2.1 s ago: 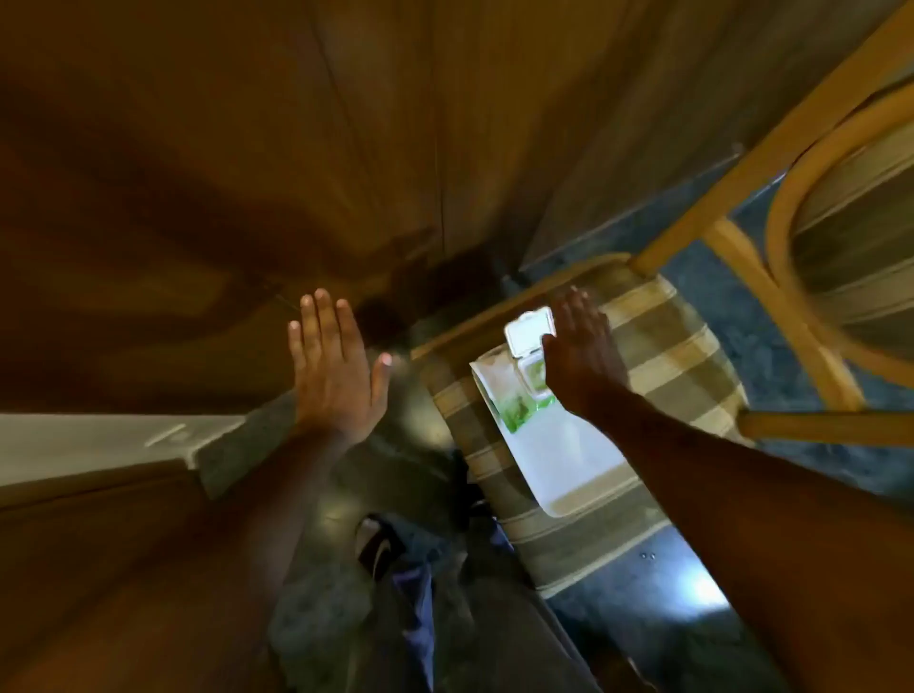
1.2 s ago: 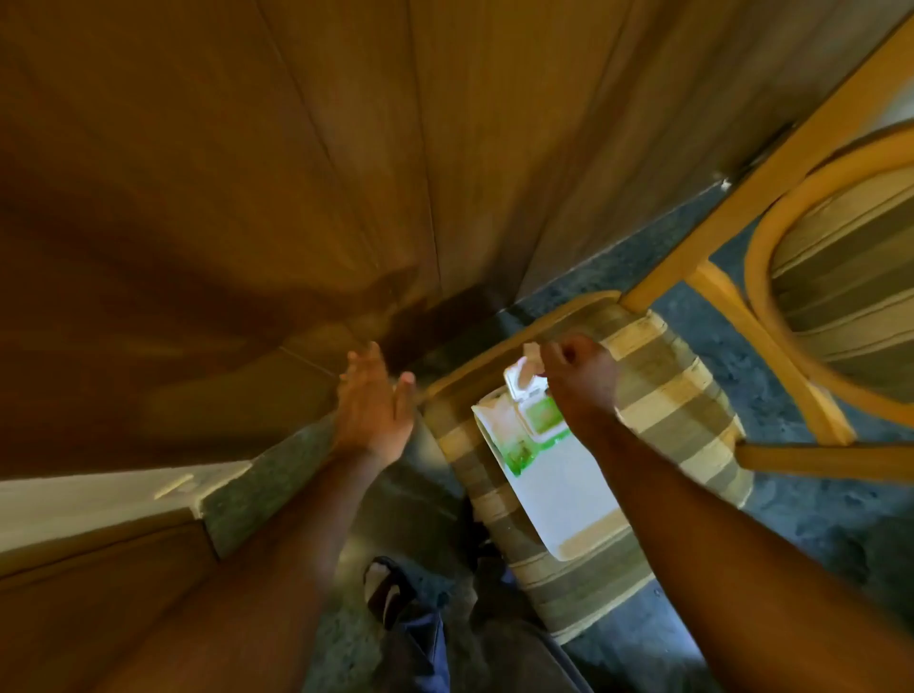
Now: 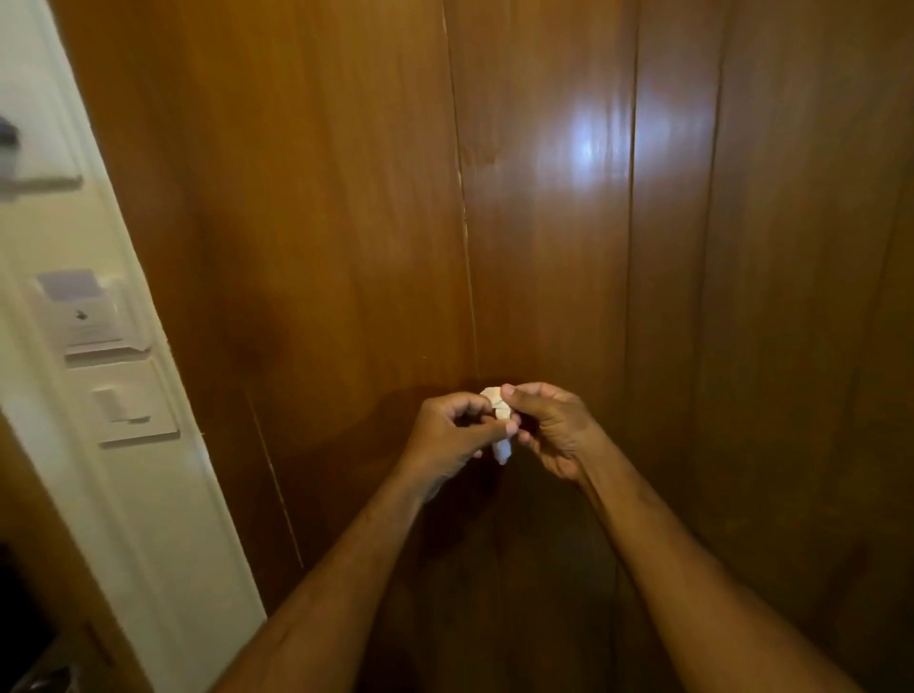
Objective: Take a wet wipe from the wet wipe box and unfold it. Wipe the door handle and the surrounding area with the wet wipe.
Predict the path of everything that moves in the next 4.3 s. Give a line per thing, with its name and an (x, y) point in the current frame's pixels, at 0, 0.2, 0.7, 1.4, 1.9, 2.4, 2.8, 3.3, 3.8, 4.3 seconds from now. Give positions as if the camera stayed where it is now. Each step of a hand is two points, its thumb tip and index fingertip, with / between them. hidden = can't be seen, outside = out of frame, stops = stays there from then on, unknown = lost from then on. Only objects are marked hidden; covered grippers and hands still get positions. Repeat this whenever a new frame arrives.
white wet wipe: (498, 420) (487, 407) (458, 402) (390, 445) (433, 435) (452, 424) (394, 505) (269, 600) (183, 656) outside
left hand: (505, 415)/(504, 413) (470, 391)/(481, 392) (422, 375)/(434, 363) (370, 379)/(389, 399) (405, 417)/(407, 416) (328, 444)/(338, 454) (38, 595)/outside (3, 612)/outside outside outside
right hand: (502, 393)/(500, 397) (506, 382)/(501, 387) (500, 390)/(484, 401) (475, 399)/(470, 391) (448, 416)/(439, 407) (463, 398)/(455, 399) (400, 471)/(391, 482) (268, 593)/(276, 578) (183, 639)/(189, 616) outside

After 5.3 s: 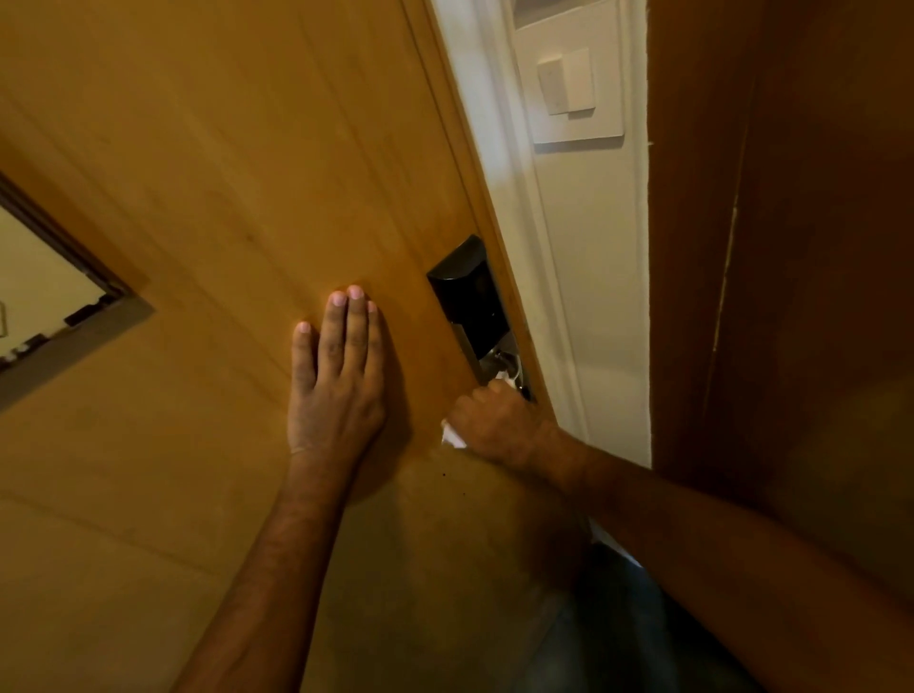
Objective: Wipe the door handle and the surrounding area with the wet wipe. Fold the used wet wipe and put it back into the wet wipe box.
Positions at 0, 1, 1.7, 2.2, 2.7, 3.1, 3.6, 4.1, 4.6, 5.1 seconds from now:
white wet wipe: (474, 412) (485, 432) (507, 361) (470, 425) (591, 430) (867, 386) hidden hidden hidden hidden
left hand: (370, 359)/(364, 302) (369, 359)/(362, 301) (367, 358)/(358, 300) (371, 360)/(360, 303) (427, 334)/(421, 299) (856, 396)/(854, 352) outside unknown
right hand: (456, 444)/(462, 428) (491, 455)/(501, 440) (514, 340)/(522, 340) (456, 426)/(468, 425) (591, 440)/(597, 430) (879, 372)/(904, 371) unknown

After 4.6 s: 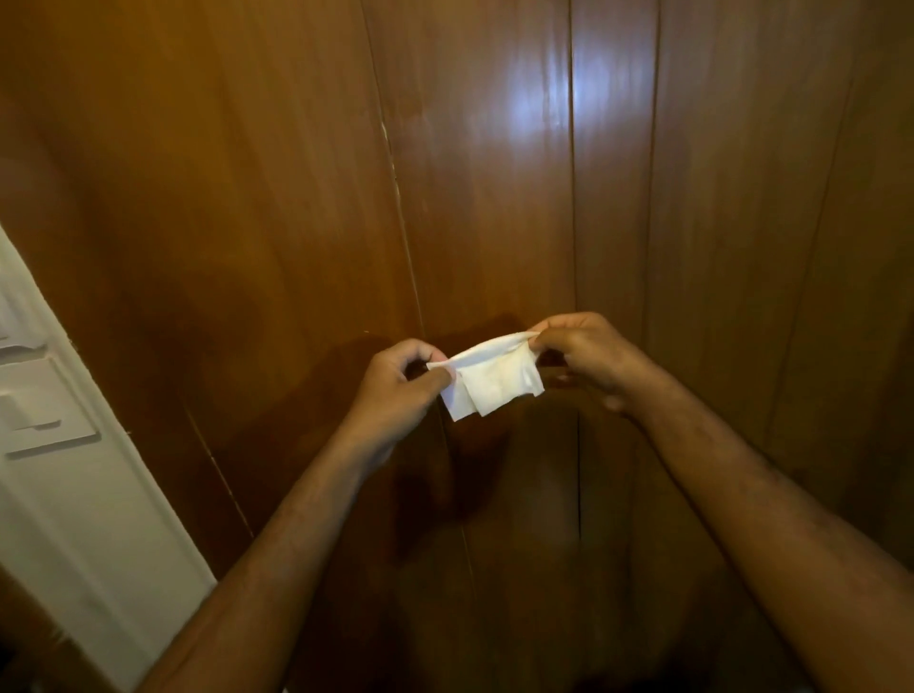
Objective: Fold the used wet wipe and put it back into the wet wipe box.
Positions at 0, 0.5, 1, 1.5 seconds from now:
white wet wipe: (490, 376) (629, 521) outside outside
left hand: (448, 366)/(450, 371) (599, 535)/(588, 523) outside outside
right hand: (532, 342)/(520, 350) (670, 536)/(672, 520) outside outside

